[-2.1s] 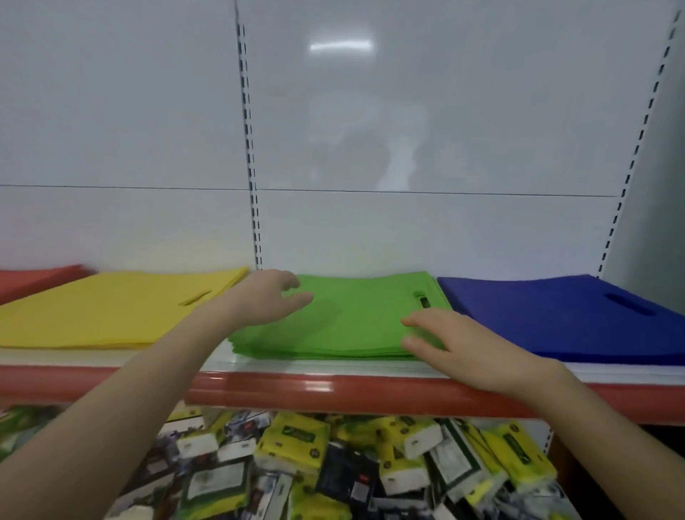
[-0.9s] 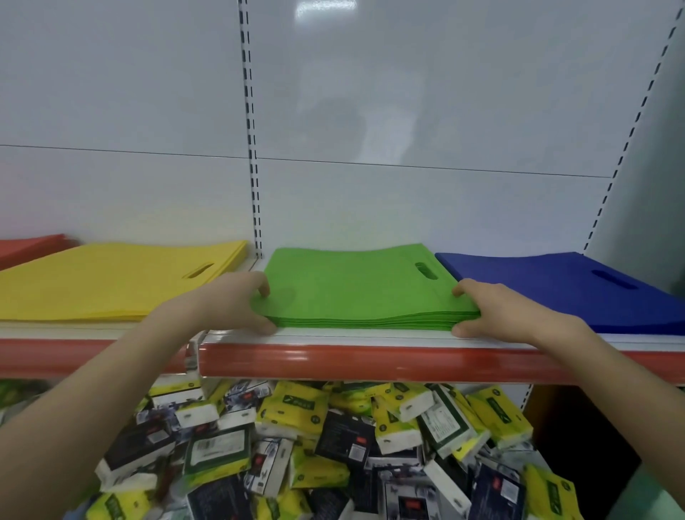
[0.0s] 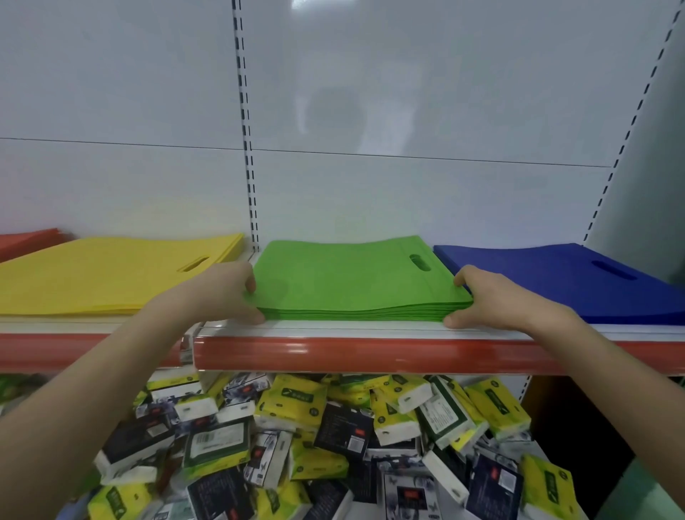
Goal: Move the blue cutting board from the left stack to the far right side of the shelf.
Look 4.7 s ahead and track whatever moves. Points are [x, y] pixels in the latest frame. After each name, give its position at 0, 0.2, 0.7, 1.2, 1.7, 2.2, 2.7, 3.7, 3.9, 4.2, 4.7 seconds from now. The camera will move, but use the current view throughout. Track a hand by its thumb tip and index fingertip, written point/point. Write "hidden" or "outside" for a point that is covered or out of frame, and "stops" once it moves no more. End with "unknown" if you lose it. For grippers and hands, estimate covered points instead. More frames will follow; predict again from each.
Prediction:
left hand: [267, 314]/[257, 284] [271, 314]/[260, 283] [266, 309]/[258, 297] [260, 308]/[257, 292] [251, 312]/[252, 292] [243, 305]/[248, 300] [249, 307]/[250, 298] [247, 305]/[250, 300] [245, 303]/[249, 305] [323, 260]/[314, 261] [297, 271]/[279, 261]
right hand: [441, 319]/[452, 280] [442, 318]/[455, 279] [455, 312]/[461, 292] [457, 316]/[458, 293] [458, 317]/[459, 293] [459, 311]/[459, 297] [459, 316]/[461, 301] [342, 274]/[353, 262] [346, 297]/[366, 278] stops

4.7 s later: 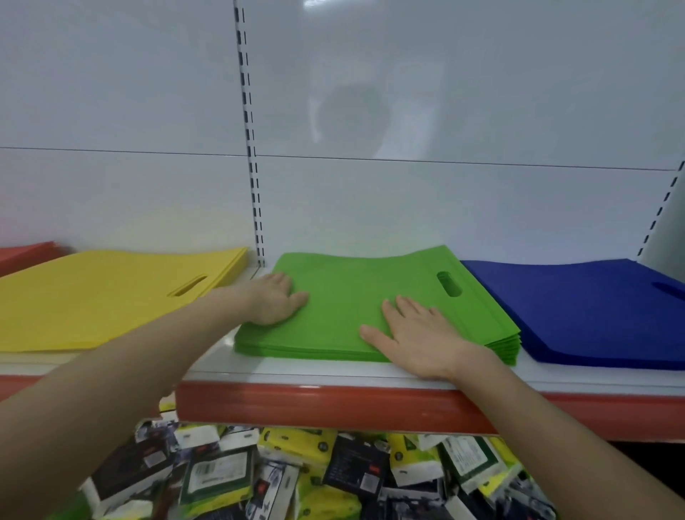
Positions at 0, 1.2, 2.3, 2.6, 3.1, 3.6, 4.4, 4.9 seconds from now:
left hand: [304, 292]/[284, 279] [352, 311]/[338, 310] [357, 313]/[344, 292] [359, 312]/[344, 297] [358, 311]/[340, 305] [357, 289]/[336, 273] [138, 229]/[132, 211] outside
right hand: [359, 328]/[381, 296] [359, 328]/[381, 299] [344, 278]/[348, 276] [422, 267]/[436, 262] [408, 355]/[401, 327] [409, 336]/[422, 369] [170, 297]/[182, 282] [83, 344]/[126, 311]

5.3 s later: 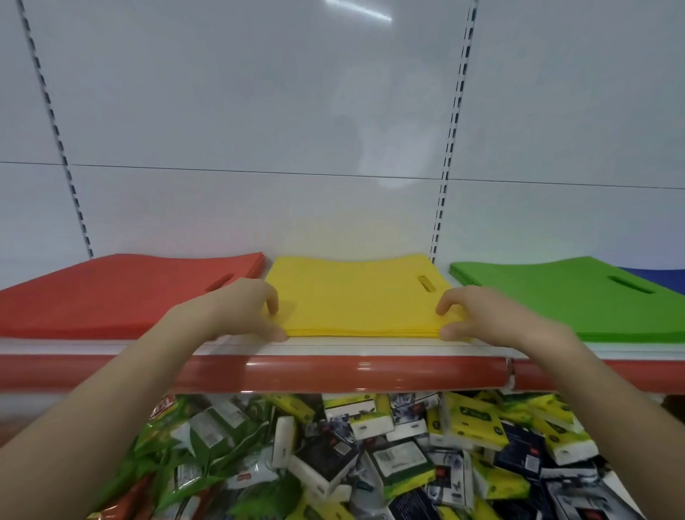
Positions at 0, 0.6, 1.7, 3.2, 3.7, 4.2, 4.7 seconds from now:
left hand: [289, 337]/[278, 311] [280, 333]/[267, 299] [263, 323]/[257, 310] [267, 319]/[262, 309] [267, 321]/[258, 310] [278, 319]/[253, 323] [292, 313]/[258, 314]
right hand: [436, 333]/[435, 312] [446, 337]/[452, 310] [450, 333]/[453, 316] [451, 335]/[452, 313] [448, 335]/[454, 314] [451, 334]/[454, 319] [363, 310]/[368, 289]

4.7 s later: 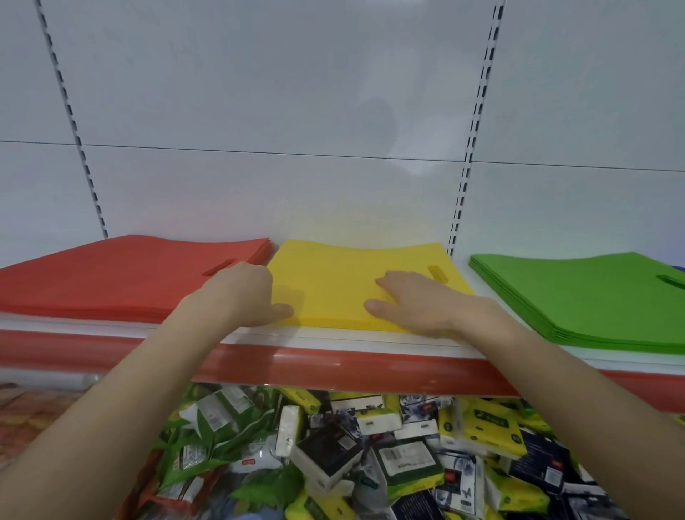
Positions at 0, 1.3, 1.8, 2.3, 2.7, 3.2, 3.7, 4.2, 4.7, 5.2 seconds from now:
left hand: [290, 302]/[252, 302] [337, 263]/[322, 250] [347, 298]/[331, 278] [349, 298]/[333, 278] [350, 299]/[334, 277] [351, 299]/[335, 278] [348, 298]/[330, 290] [344, 276]/[329, 287] [274, 200]/[268, 190] [76, 225]/[86, 224]
right hand: [366, 302]/[375, 280] [368, 311]/[376, 285] [367, 311]/[376, 285] [343, 287]/[340, 274] [356, 259]/[362, 252] [391, 265]/[402, 260] [441, 330]/[421, 302] [435, 329]/[421, 298] [332, 273]/[321, 242] [124, 279]/[141, 248]

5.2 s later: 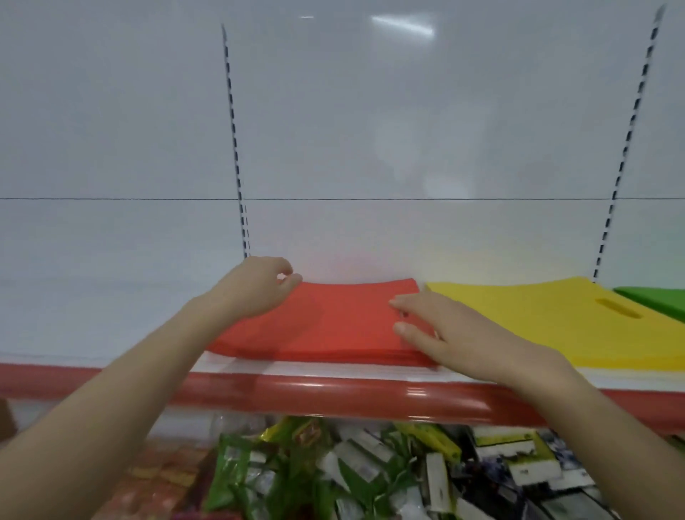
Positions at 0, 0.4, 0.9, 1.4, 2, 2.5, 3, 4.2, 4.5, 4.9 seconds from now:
left hand: [300, 272]/[292, 270] [227, 360]/[227, 335] [230, 348]/[236, 326] [237, 344]/[235, 321] [233, 344]/[235, 324] [226, 347]/[224, 325] [223, 346]/[216, 332] [219, 344]/[219, 336] [217, 342]/[217, 336] [224, 337]/[213, 338]
right hand: [390, 321]/[379, 291] [397, 359]/[402, 334] [411, 359]/[413, 333] [409, 355]/[421, 332] [412, 359]/[420, 337] [411, 358]/[419, 333] [419, 358]/[421, 336] [423, 356]/[424, 339] [388, 318]/[401, 302] [327, 336]/[341, 316]

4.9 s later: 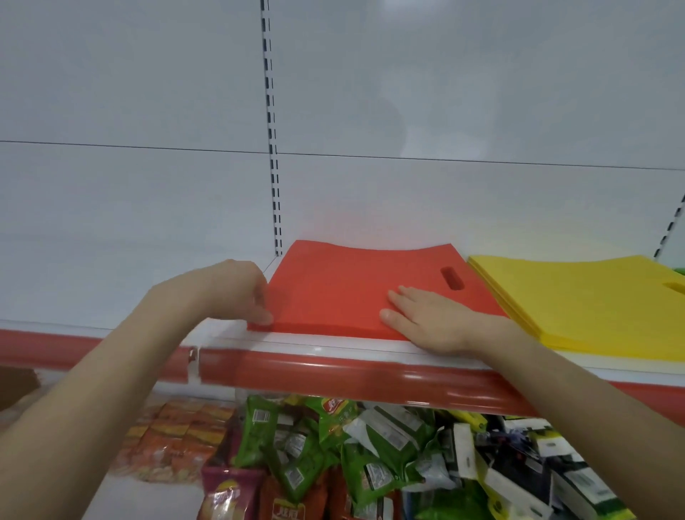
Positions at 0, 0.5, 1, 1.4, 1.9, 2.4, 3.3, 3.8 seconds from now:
left hand: [269, 311]/[256, 312] [334, 284]/[320, 268] [366, 270]/[359, 256] [367, 277]/[355, 271] [377, 301]/[367, 280] [378, 302]/[367, 280] [380, 301]/[367, 284] [380, 300]/[364, 295]
right hand: [381, 314]/[389, 290] [379, 313]/[386, 289] [381, 315]/[386, 290] [380, 316]/[386, 290] [445, 283]/[463, 288] [442, 259]/[452, 261] [445, 314]/[433, 297] [475, 323]/[463, 308]

